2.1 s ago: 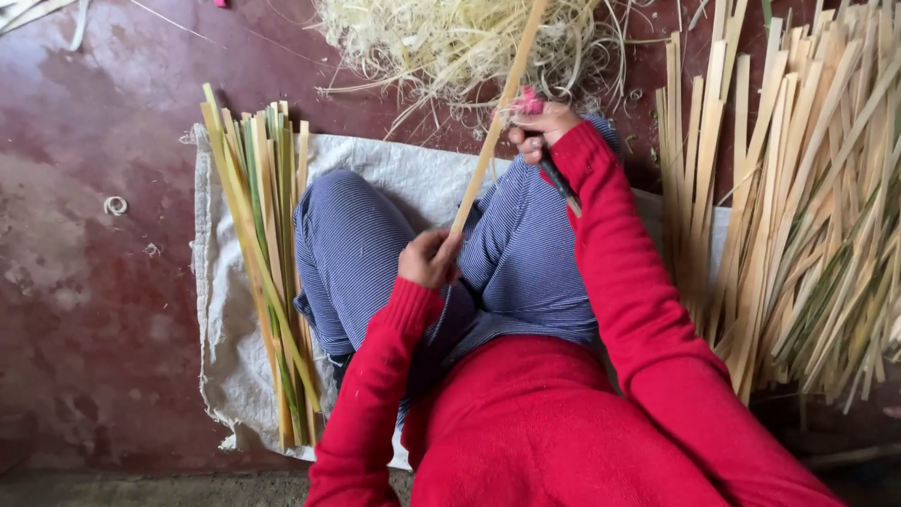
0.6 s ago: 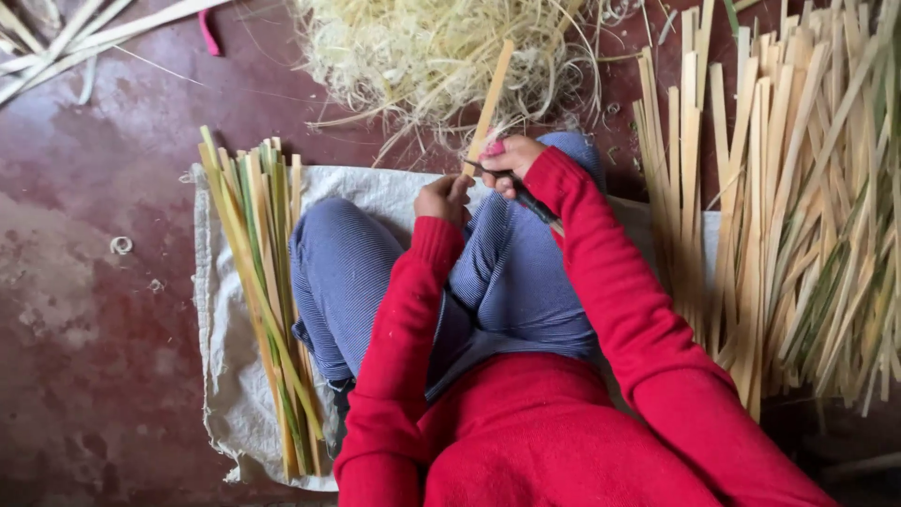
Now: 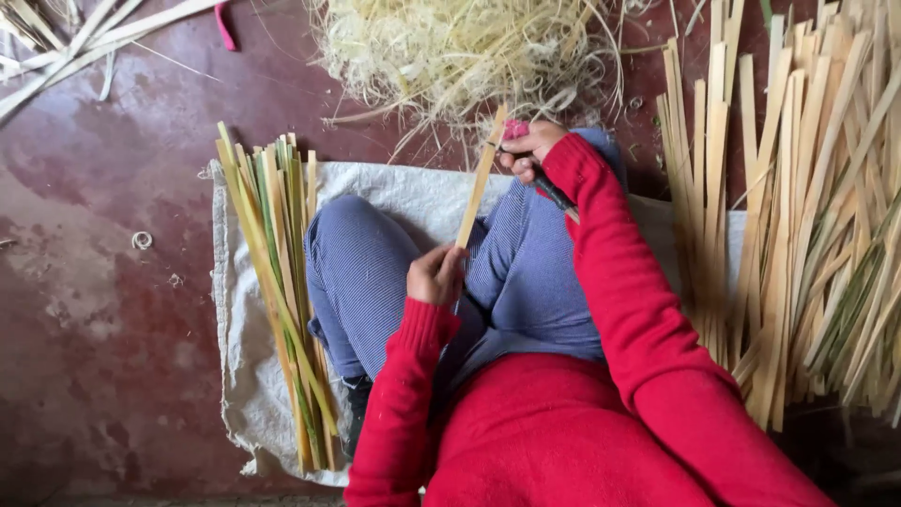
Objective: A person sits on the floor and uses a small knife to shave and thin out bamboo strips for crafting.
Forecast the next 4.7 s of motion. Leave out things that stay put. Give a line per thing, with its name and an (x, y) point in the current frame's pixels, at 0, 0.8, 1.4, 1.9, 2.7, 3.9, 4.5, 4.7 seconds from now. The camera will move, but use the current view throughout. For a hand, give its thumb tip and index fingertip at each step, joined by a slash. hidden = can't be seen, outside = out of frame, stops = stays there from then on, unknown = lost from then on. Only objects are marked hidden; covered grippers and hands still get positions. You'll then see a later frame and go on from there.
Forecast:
thin pale bamboo strip: (469, 220) (464, 241) (508, 142) (501, 145) (497, 189) (462, 191) (460, 228) (458, 248)
small knife with black handle: (546, 186) (550, 174) (565, 192) (554, 201) (555, 189) (523, 188) (529, 184) (536, 181)
left hand: (459, 249)/(469, 254) (452, 269)/(459, 272) (504, 174)/(504, 174) (499, 168)/(498, 168) (491, 217)/(484, 216) (451, 219)/(450, 222) (449, 264)/(448, 266) (445, 285)/(448, 287)
right hand: (496, 152)/(500, 150) (511, 137)/(505, 124) (517, 145)/(513, 145) (506, 160)/(504, 158) (513, 160)/(513, 154) (481, 160)/(481, 156) (484, 157)/(485, 152) (490, 149)/(490, 150)

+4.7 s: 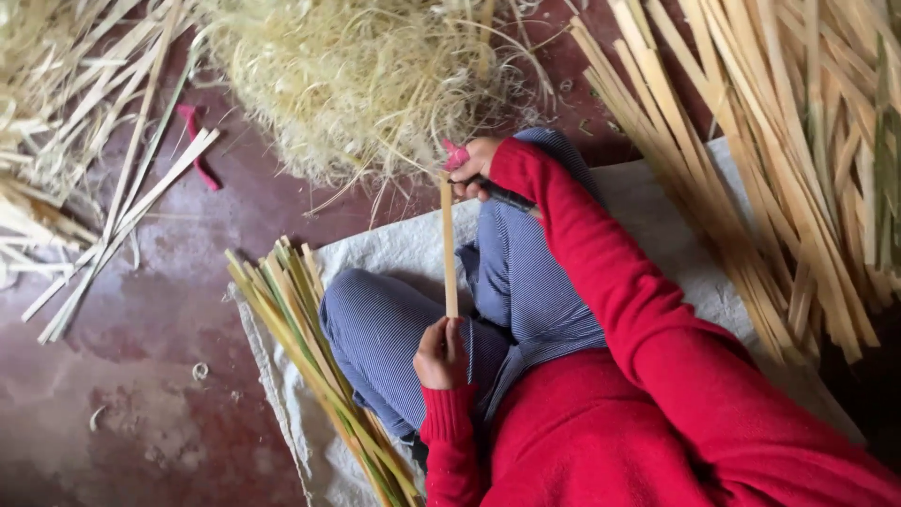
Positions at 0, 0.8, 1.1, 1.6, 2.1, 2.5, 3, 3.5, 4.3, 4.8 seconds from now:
thin pale bamboo strip: (450, 282) (423, 313) (426, 216) (429, 200) (434, 212) (444, 267) (422, 259) (434, 206) (431, 216) (448, 288)
small knife with black handle: (500, 194) (495, 198) (498, 189) (490, 201) (487, 202) (488, 201) (482, 194) (482, 188) (478, 199) (489, 197)
left hand: (451, 320)/(456, 320) (441, 346)/(439, 342) (430, 251)/(440, 256) (432, 222)/(444, 234) (436, 235)/(448, 250) (448, 300)/(464, 316) (427, 293)/(443, 299) (436, 237)/(446, 246) (434, 248)/(437, 258) (451, 328)/(457, 335)
right hand: (447, 185)/(448, 186) (446, 164)/(443, 166) (445, 154)/(453, 164) (440, 183)/(446, 184) (441, 192)/(445, 191) (441, 179)/(444, 178) (435, 159)/(442, 157) (439, 170)/(445, 166) (435, 191)/(435, 187) (440, 186)/(444, 187)

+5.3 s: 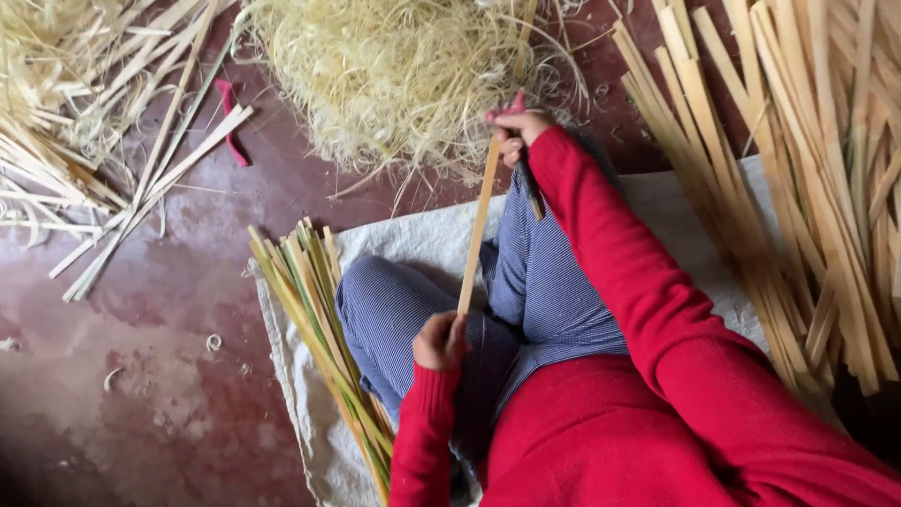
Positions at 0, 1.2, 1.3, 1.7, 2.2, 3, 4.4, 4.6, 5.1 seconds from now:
thin pale bamboo strip: (472, 275) (456, 137) (453, 144) (453, 183) (448, 174) (427, 239) (451, 214) (449, 233) (425, 198)
small knife with black handle: (527, 176) (509, 173) (505, 173) (509, 173) (509, 180) (508, 164) (508, 185) (511, 185) (525, 180)
left hand: (461, 319)/(459, 323) (458, 163)/(458, 173) (451, 164)/(454, 175) (449, 196)/(455, 205) (448, 190)/(451, 202) (430, 255)/(429, 263) (446, 242)/(449, 251) (443, 263)/(446, 274) (423, 232)/(418, 237)
right hand: (485, 120)/(490, 128) (462, 154)/(474, 159) (460, 154)/(474, 159) (463, 147)/(469, 151) (463, 153)/(467, 153) (471, 128)/(477, 126) (459, 170)/(464, 164) (460, 156)/(466, 153) (471, 140)/(477, 143)

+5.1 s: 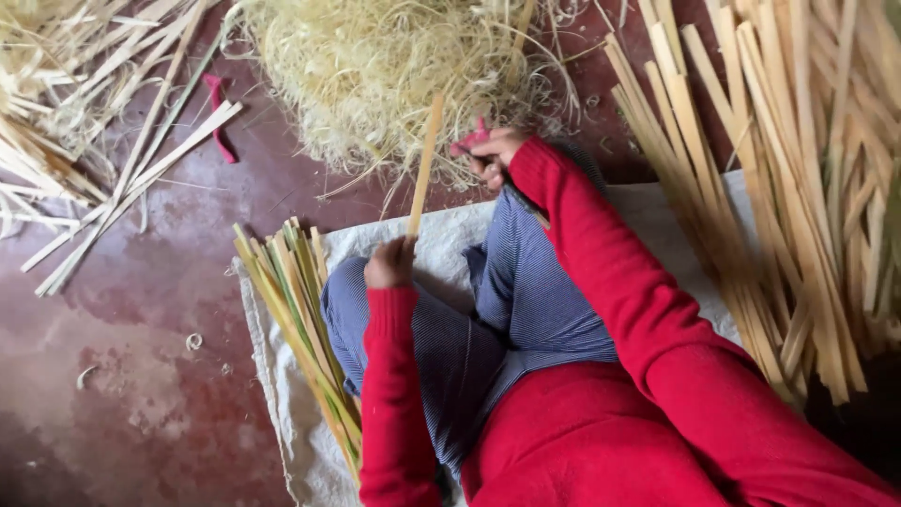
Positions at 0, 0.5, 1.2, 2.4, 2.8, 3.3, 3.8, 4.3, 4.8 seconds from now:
thin pale bamboo strip: (418, 206) (441, 179) (443, 217) (388, 276) (454, 167) (452, 190) (446, 247) (435, 295) (443, 262)
small knife with black handle: (517, 193) (504, 202) (500, 200) (503, 181) (515, 191) (512, 196) (508, 197) (513, 192) (519, 188)
left hand: (415, 239)/(409, 243) (438, 208)/(439, 219) (437, 243)/(444, 255) (388, 310)/(393, 324) (452, 196)/(448, 209) (449, 219)/(450, 232) (440, 278)/(444, 293) (423, 326)/(430, 342) (437, 292)/(434, 297)
right hand: (466, 151)/(471, 154) (454, 172)/(457, 174) (453, 178)/(460, 180) (465, 148)/(467, 143) (467, 162)/(468, 167) (461, 177)/(464, 177) (461, 177)/(468, 173) (467, 166)/(463, 159) (471, 159)/(465, 150)

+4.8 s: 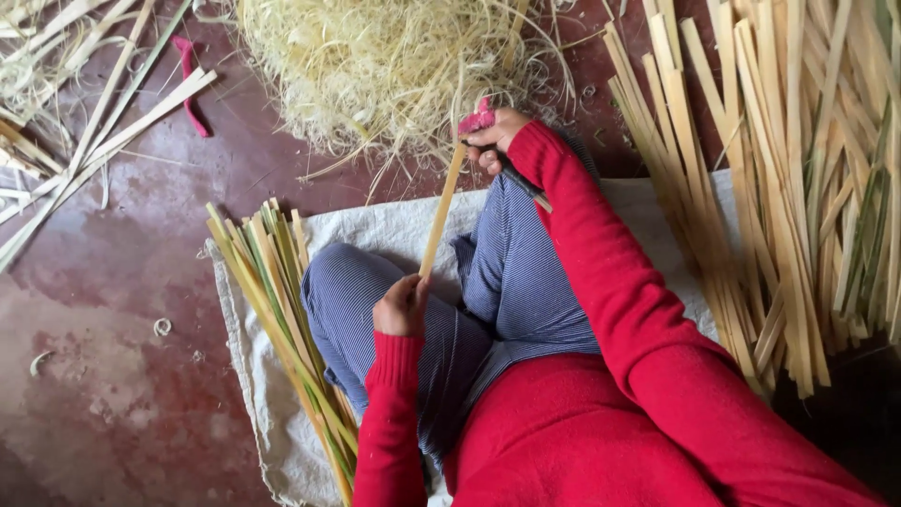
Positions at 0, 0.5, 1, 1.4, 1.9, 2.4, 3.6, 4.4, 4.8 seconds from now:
thin pale bamboo strip: (432, 246) (428, 260) (430, 268) (399, 225) (451, 160) (430, 244) (449, 182) (391, 276) (436, 175)
small knife with black handle: (512, 173) (510, 184) (512, 188) (509, 175) (513, 180) (509, 177) (508, 185) (516, 156) (519, 181)
left hand: (426, 278)/(422, 282) (422, 295)/(421, 297) (426, 308)/(422, 307) (397, 253)/(398, 257) (452, 193)/(450, 195) (424, 276)/(426, 277) (447, 212)/(443, 211) (391, 311)/(384, 306) (436, 202)/(431, 203)
right hand: (464, 141)/(459, 132) (463, 155)/(452, 149) (467, 154)/(462, 149) (462, 131)/(463, 137) (460, 146)/(463, 147) (460, 141)/(461, 139) (460, 163)/(466, 163) (483, 107)/(479, 101) (469, 141)/(472, 140)

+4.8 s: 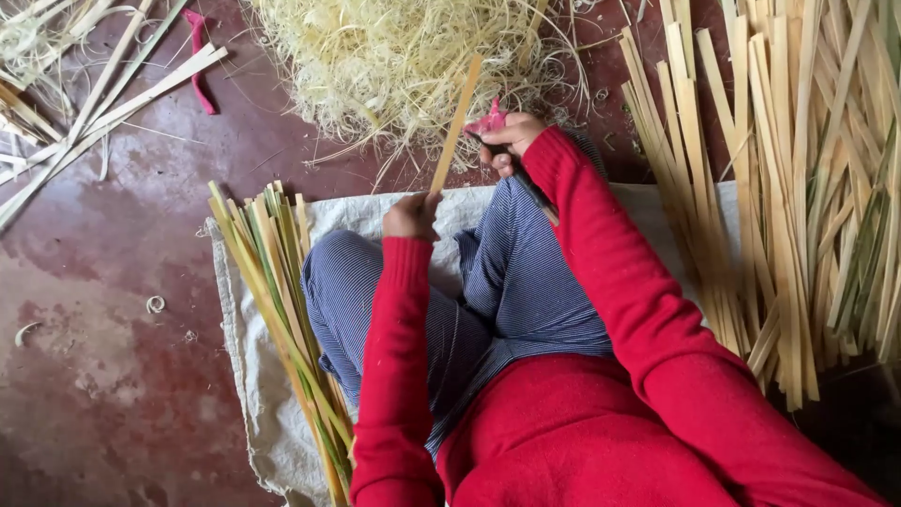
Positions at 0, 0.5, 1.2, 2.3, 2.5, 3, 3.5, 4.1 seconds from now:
thin pale bamboo strip: (442, 169) (456, 158) (429, 262) (449, 192) (442, 206) (398, 263) (459, 174) (441, 238)
small knife with black handle: (527, 180) (517, 175) (531, 152) (523, 176) (520, 174) (529, 150) (523, 176) (518, 179)
left hand: (441, 196)/(436, 197) (455, 183)/(452, 183) (421, 286)/(423, 290) (443, 218)/(440, 218) (436, 234)/(434, 236) (394, 285)/(397, 290) (455, 203)/(453, 205) (437, 265)/(439, 271)
right hand: (479, 137)/(482, 136) (469, 146)/(469, 143) (498, 104)/(490, 104) (475, 140)/(471, 134) (475, 137)/(477, 134) (490, 100)/(481, 104) (477, 148)/(476, 141) (469, 145)/(472, 141)

